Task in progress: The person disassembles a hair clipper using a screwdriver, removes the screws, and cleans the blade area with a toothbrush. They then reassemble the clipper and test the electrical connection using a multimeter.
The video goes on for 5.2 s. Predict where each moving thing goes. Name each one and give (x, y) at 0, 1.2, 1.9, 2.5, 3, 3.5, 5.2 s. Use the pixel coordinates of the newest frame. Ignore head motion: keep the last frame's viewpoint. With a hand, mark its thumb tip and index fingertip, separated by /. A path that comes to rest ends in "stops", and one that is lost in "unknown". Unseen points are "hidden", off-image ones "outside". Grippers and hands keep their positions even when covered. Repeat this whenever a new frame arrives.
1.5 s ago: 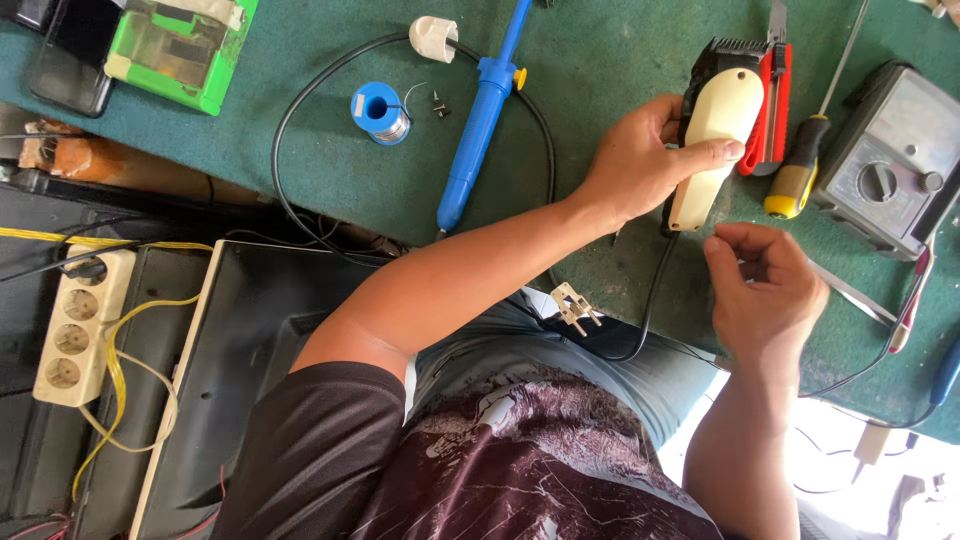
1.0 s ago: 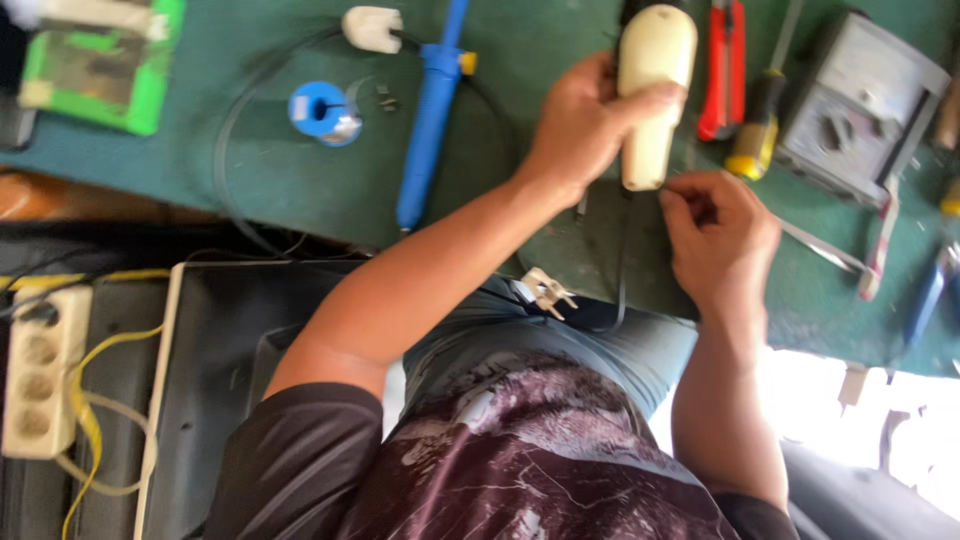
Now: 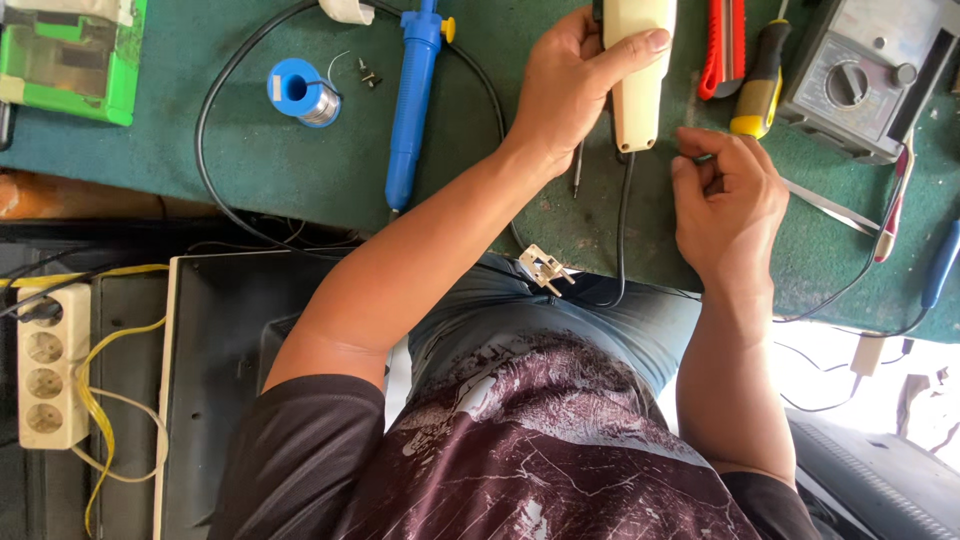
cream and black hair clipper: (638, 54) (656, 76) (656, 74) (658, 75) (672, 68) (666, 59) (644, 79)
long screwdriver with black and yellow handle: (777, 30) (777, 30) (777, 30) (777, 30) (777, 30) (777, 30) outside
small screw: hidden hidden (663, 177) hidden hidden hidden (628, 177)
left hand: (659, 38)/(647, 33) (676, 76)/(660, 58) (679, 78)/(661, 65) (680, 77)/(660, 68) (705, 77)/(678, 47) (708, 72)/(667, 52) (670, 85)/(648, 73)
right hand: (689, 163)/(682, 138) (693, 195)/(699, 192) (677, 181)/(678, 183) (650, 172)/(653, 169) (675, 173)/(678, 176) (674, 176)/(674, 179) outside

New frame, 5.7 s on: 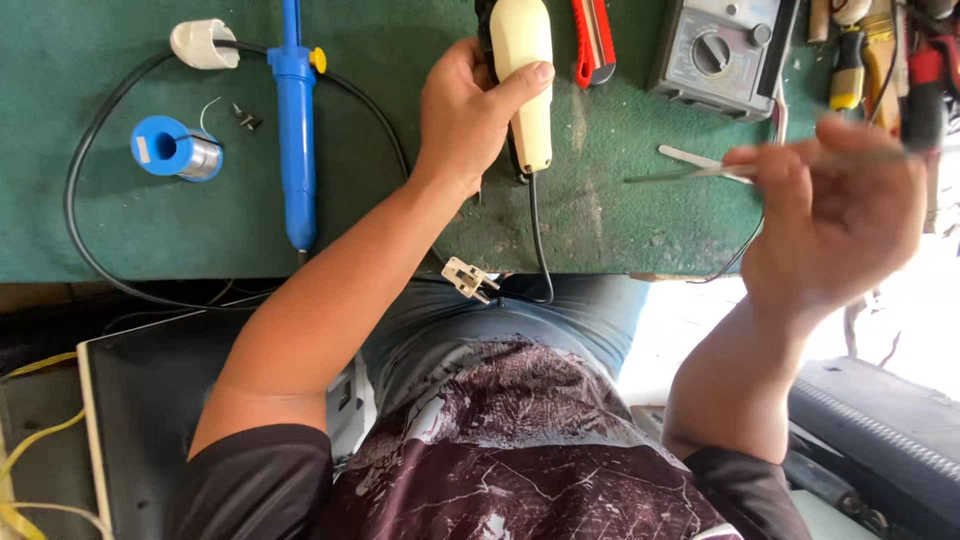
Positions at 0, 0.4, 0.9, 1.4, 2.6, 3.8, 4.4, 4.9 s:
cream and black hair clipper: (522, 75) (519, 76) (520, 76) (519, 76) (519, 77) (519, 77) (517, 70) (483, 76)
long screwdriver with black and yellow handle: (855, 156) (829, 258) (815, 253) (805, 156) (786, 217) (786, 231) (780, 245) (694, 138)
left hand: (543, 70)/(523, 63) (541, 70)/(524, 62) (539, 70)/(525, 61) (539, 69)/(525, 60) (536, 71)/(522, 64) (537, 70)/(529, 63) (539, 69)/(527, 67) (456, 84)/(522, 30)
right hand: (786, 136)/(817, 137) (718, 237)/(770, 225) (694, 226)/(734, 215) (666, 170)/(696, 105) (651, 180)/(694, 190) (681, 194)/(702, 193) (662, 207)/(670, 205) (675, 183)/(685, 177)

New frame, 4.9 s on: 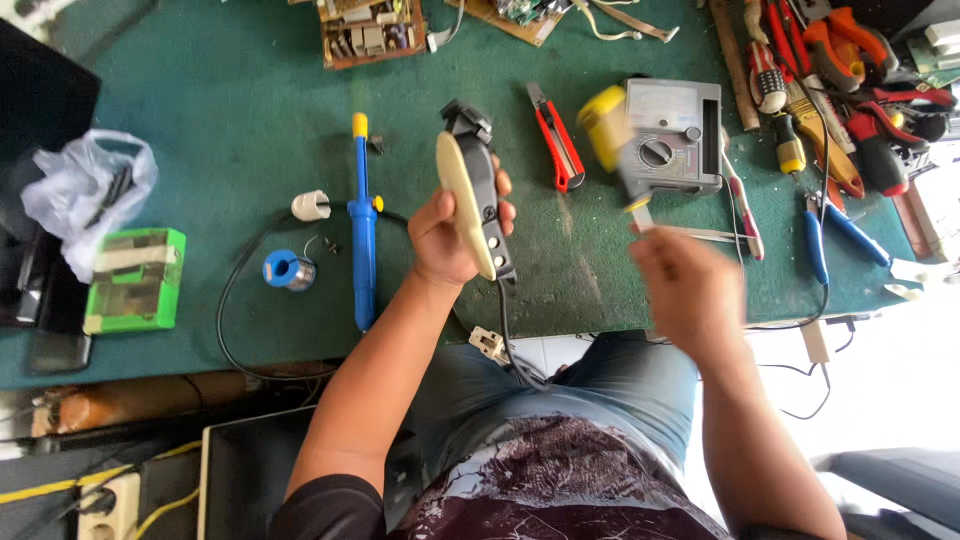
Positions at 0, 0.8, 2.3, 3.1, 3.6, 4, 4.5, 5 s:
cream and black hair clipper: (473, 192) (522, 179) (543, 227) (539, 236) (537, 239) (532, 245) stops
long screwdriver with black and yellow handle: (638, 210) (572, 210) (572, 210) (572, 210) (572, 210) (572, 210) (572, 210) (707, 218)
left hand: (453, 199)/(496, 162) (555, 191)/(520, 176) (515, 256)/(521, 236) (362, 241)/(376, 235) (327, 256)/(328, 250) (357, 228)/(361, 233) (532, 254)/(528, 241) (525, 274)/(523, 258)
right hand: (632, 244)/(640, 239) (543, 230)/(565, 199) (551, 246)/(563, 240) (532, 264)/(549, 253) (531, 270)/(548, 254) (518, 291)/(542, 252) (599, 249)/(615, 223) (708, 223)/(694, 182)

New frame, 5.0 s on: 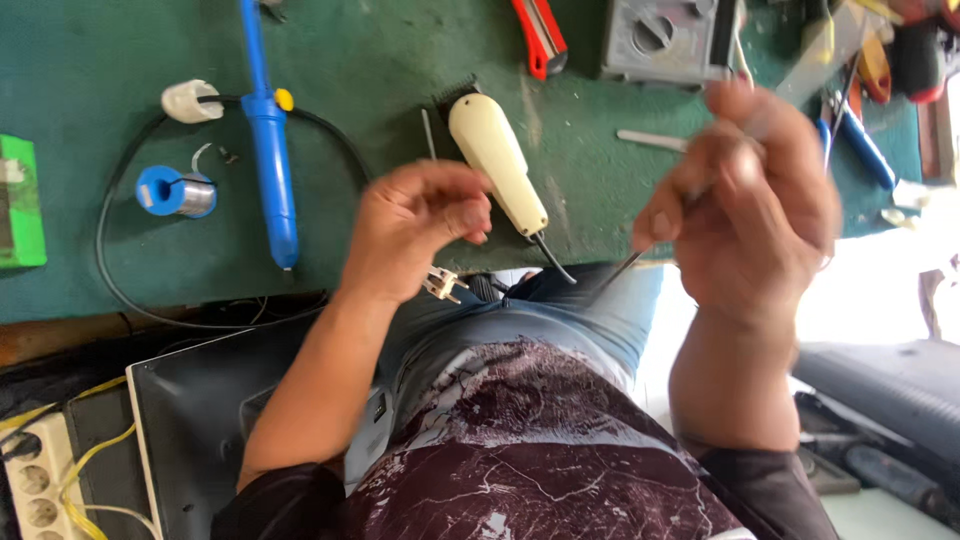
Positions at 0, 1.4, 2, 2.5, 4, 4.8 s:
long screwdriver with black and yellow handle: (735, 150) (702, 184) (691, 180) (689, 181) (913, 119) (827, 48)
small screw: (230, 156) hidden hidden hidden (476, 170) (490, 125)
left hand: (486, 213)/(483, 190) (215, 159)/(227, 156) (200, 166)/(204, 157) (213, 154)/(221, 154) (460, 174)/(454, 160) (502, 153)/(443, 125)
right hand: (733, 156)/(723, 93) (743, 173)/(747, 142) (734, 168)/(738, 140) (738, 174)/(741, 140) (783, 152)/(747, 134) (749, 40)/(778, 45)

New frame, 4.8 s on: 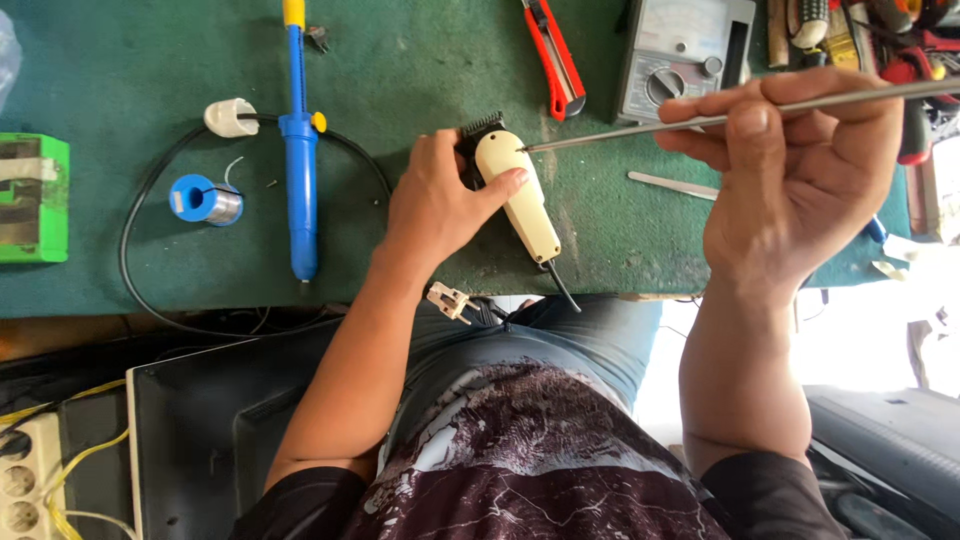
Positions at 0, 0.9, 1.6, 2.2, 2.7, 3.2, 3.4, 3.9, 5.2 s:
cream and black hair clipper: (514, 189) (535, 196) (467, 149) (508, 180) (516, 182) (515, 177) (511, 173) (511, 175) (435, 154)
long screwdriver with black and yellow handle: (825, 102) (871, 193) (846, 222) (853, 344) (898, 443) (927, 448) (935, 386) (892, 389) (820, 220)
small screw: (522, 148) (579, 144) (604, 169) (554, 165) (538, 160) (546, 157) (536, 147) (524, 144) hidden
left hand: (521, 179)/(467, 150) (544, 192)/(520, 157) (458, 124)/(471, 100) (538, 190)/(513, 132) (550, 195)/(523, 141) (549, 188)/(526, 142) (543, 179)/(519, 144) (542, 181)/(519, 151) (427, 110)/(450, 103)
right hand: (757, 91)/(782, 98) (948, 209)/outside (929, 252)/(941, 208) (878, 373)/outside (831, 402)/(871, 410) (811, 374)/(858, 361) (848, 310)/(869, 303) (785, 326)/(803, 291) (919, 217)/outside

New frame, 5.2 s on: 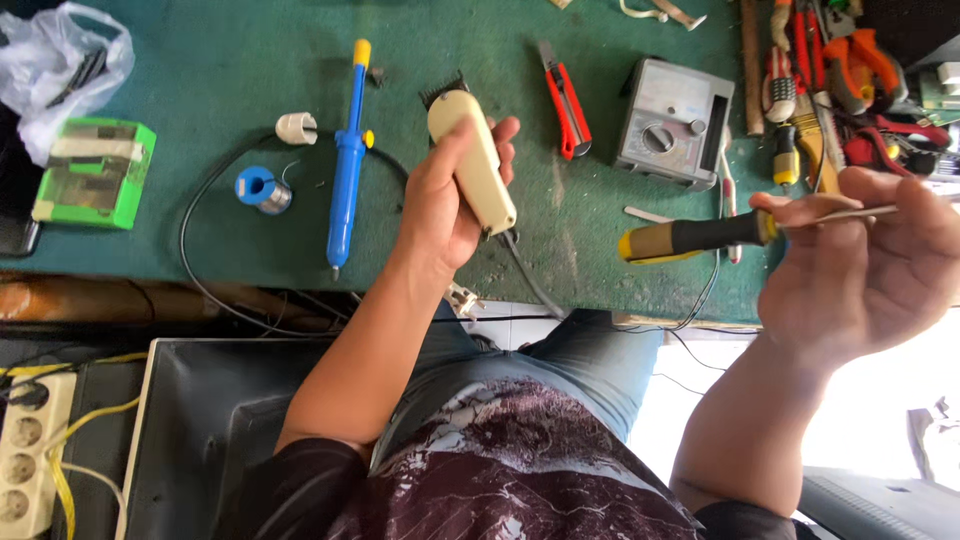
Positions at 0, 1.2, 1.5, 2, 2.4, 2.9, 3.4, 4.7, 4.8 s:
cream and black hair clipper: (470, 158) (494, 137) (494, 143) (495, 143) (493, 141) (496, 136) (497, 134) (516, 144) (517, 148)
long screwdriver with black and yellow handle: (773, 225) (654, 284) (643, 285) (644, 305) (644, 315) (652, 299) (645, 312) (633, 292) (630, 298)
left hand: (468, 121)/(485, 123) (511, 163)/(497, 127) (513, 165)/(497, 125) (510, 166)/(495, 119) (508, 165)/(496, 116) (510, 165)/(497, 110) (509, 161)/(501, 106) (519, 168)/(513, 117) (519, 171)/(520, 121)
right hand: (848, 224)/(910, 191) (678, 339)/(697, 315) (669, 339)/(683, 317) (657, 378)/(690, 325) (662, 388)/(688, 341) (688, 353)/(681, 342) (689, 359)/(676, 367) (655, 344)/(650, 335) (654, 350)/(646, 333)

